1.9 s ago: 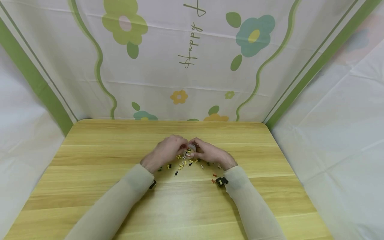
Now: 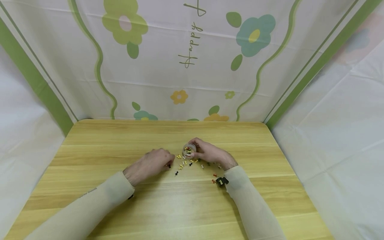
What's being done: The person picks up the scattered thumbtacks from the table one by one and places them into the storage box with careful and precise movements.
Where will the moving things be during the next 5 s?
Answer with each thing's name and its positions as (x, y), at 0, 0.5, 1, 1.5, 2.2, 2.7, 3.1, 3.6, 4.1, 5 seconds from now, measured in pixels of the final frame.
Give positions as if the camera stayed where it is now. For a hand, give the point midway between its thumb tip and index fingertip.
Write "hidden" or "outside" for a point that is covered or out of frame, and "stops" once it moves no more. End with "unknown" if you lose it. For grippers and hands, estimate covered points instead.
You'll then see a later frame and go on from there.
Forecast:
left hand: (168, 169) (170, 164) (180, 157) (187, 153) (187, 153) (182, 153) (178, 148) (179, 148) (187, 148) (170, 136)

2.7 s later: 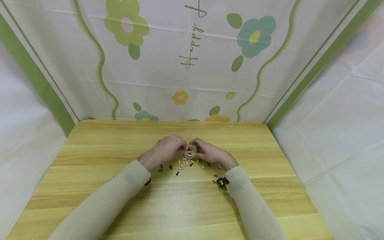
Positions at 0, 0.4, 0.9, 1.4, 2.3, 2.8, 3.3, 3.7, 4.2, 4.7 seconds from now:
yellow thumbtack: hidden hidden hidden hidden (170, 137) (174, 137) (175, 139) (175, 139) (178, 140) (186, 146)
left hand: (183, 153) (179, 148) (179, 148) (188, 148) (171, 136) (173, 137) (175, 140) (175, 141) (180, 141) (187, 149)

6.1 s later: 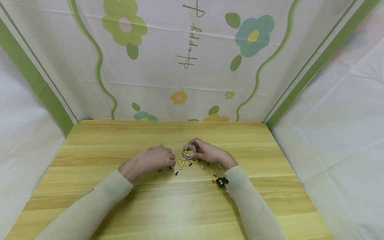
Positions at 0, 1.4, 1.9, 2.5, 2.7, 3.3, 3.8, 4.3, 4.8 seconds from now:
black thumbtack: (170, 167) (181, 153) (188, 148) hidden hidden hidden hidden hidden hidden
green thumbtack: (160, 167) (160, 167) (160, 167) (160, 167) (160, 167) (160, 167) (161, 168) (169, 161) (176, 155)
left hand: (168, 167) (180, 156) (185, 154) (180, 154) (173, 157) (160, 164) (157, 166) (162, 164) (176, 159)

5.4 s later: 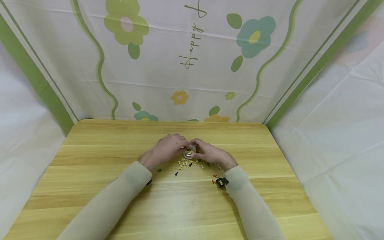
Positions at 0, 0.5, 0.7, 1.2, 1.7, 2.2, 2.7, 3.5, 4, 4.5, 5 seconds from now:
green thumbtack: (159, 170) (159, 170) (159, 170) (159, 170) (160, 170) (160, 170) (168, 162) (180, 149) (187, 148) hidden hidden
left hand: (186, 151) (185, 152) (183, 154) (173, 161) (161, 170) (158, 173) (162, 166) (179, 154) (187, 150) (184, 156) (181, 165)

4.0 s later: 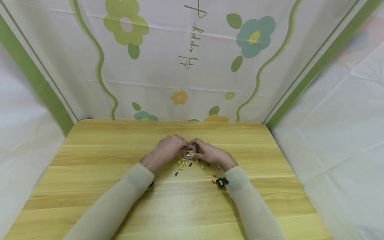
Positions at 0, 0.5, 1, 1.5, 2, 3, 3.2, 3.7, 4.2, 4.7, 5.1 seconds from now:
black thumbtack: (176, 173) (176, 173) (176, 173) (176, 173) (176, 175) (187, 150) (189, 149) hidden hidden hidden hidden
left hand: (187, 150) (184, 156) (180, 165) (175, 172) (175, 177) (187, 153) (188, 151) (188, 152) (181, 160) (180, 163) (180, 163)

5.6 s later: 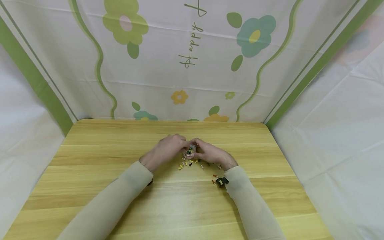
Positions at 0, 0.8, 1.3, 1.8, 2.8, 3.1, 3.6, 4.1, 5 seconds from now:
yellow thumbtack: (180, 169) (180, 169) (180, 168) (181, 167) (184, 153) (187, 147) (188, 147) hidden hidden
left hand: (186, 152) (184, 158) (180, 167) (178, 168) (183, 158) (184, 150) (186, 147) (183, 153) (178, 166)

